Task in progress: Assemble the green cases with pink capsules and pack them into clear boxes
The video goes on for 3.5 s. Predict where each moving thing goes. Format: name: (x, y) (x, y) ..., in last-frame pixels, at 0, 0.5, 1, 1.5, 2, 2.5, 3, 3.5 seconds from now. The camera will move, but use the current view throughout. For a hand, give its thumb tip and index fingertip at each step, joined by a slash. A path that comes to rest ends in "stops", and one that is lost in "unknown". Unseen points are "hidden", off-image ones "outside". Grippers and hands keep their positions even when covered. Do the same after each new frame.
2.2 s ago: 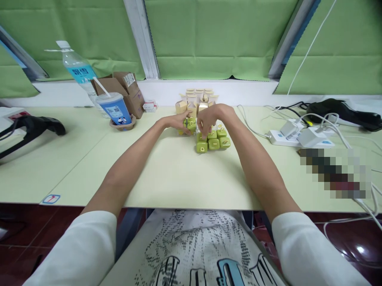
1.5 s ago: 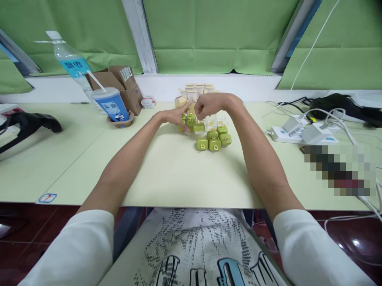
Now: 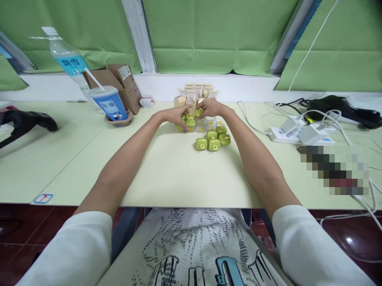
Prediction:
green case with loop: (201, 144) (201, 144) (201, 144) (201, 144) (201, 144) (203, 142) (199, 140) (193, 115)
left hand: (190, 132)/(193, 104) (190, 132)/(193, 104) (190, 132)/(192, 105) (190, 132)/(193, 105) (191, 132)/(192, 106) (187, 129)/(193, 102) (180, 130)/(189, 106) (181, 129)/(190, 107)
right hand: (199, 119)/(196, 111) (199, 120)/(197, 112) (199, 119)/(197, 113) (199, 118)/(197, 115) (197, 119)/(197, 114) (194, 152)/(196, 141) (198, 140)/(191, 140) (196, 121)/(189, 115)

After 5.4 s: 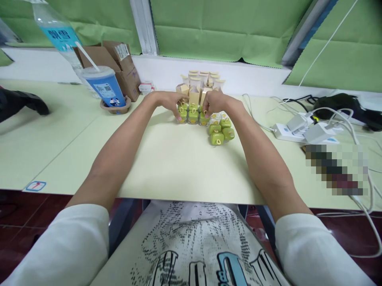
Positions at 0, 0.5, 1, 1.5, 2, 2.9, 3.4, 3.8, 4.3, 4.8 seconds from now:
green case with loop: (215, 129) (215, 129) (214, 129) (211, 132) (186, 135) (215, 104) (213, 109) stops
left hand: (182, 121)/(194, 101) (183, 122)/(194, 101) (185, 121)/(194, 102) (190, 116)/(191, 99) (185, 117)/(194, 100) (186, 124)/(193, 99) (187, 123)/(193, 101) (187, 123)/(194, 101) (187, 122)/(195, 102) (193, 116)/(194, 102)
right hand: (201, 119)/(203, 113) (205, 119)/(201, 112) (212, 130)/(215, 123) (206, 138)/(210, 127) (186, 133)/(177, 136) (215, 110)/(211, 101) (213, 113)/(209, 107) (212, 111)/(211, 108) (218, 103)/(214, 97) (219, 112)/(217, 108)

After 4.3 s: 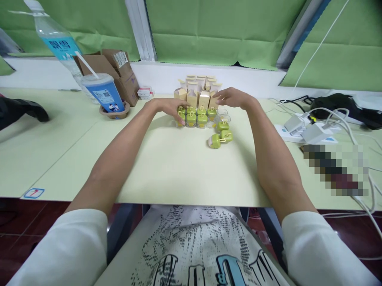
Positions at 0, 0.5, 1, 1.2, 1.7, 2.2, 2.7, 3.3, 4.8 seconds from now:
green case with loop: (215, 141) (215, 141) (214, 142) (210, 141) (218, 105) (213, 115) (212, 118) stops
left hand: (186, 125)/(193, 105) (192, 119)/(192, 105) (191, 115)/(190, 105) (192, 115)/(191, 105) (192, 117)/(191, 106) (192, 118)/(192, 108) (192, 118)/(191, 107) (187, 126)/(193, 105) (180, 125)/(189, 105)
right hand: (216, 105)/(212, 100) (218, 114)/(215, 111) (210, 149)/(212, 137) (204, 149)/(203, 139) (219, 113)/(212, 108) (214, 123)/(208, 114) (214, 124)/(207, 115) (209, 123)/(210, 116) (217, 138)/(227, 129)

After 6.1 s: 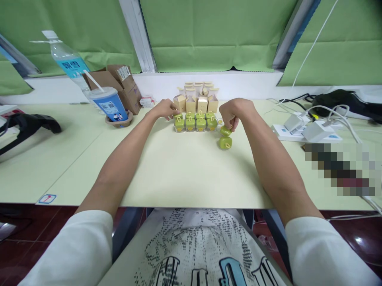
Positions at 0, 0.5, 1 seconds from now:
green case with loop: (226, 131) (227, 131) (228, 111)
left hand: (184, 116)/(179, 116) (182, 114)/(184, 114) (189, 113)/(188, 113)
right hand: (225, 133)/(226, 130) (227, 132)/(230, 127) (231, 107)/(232, 105)

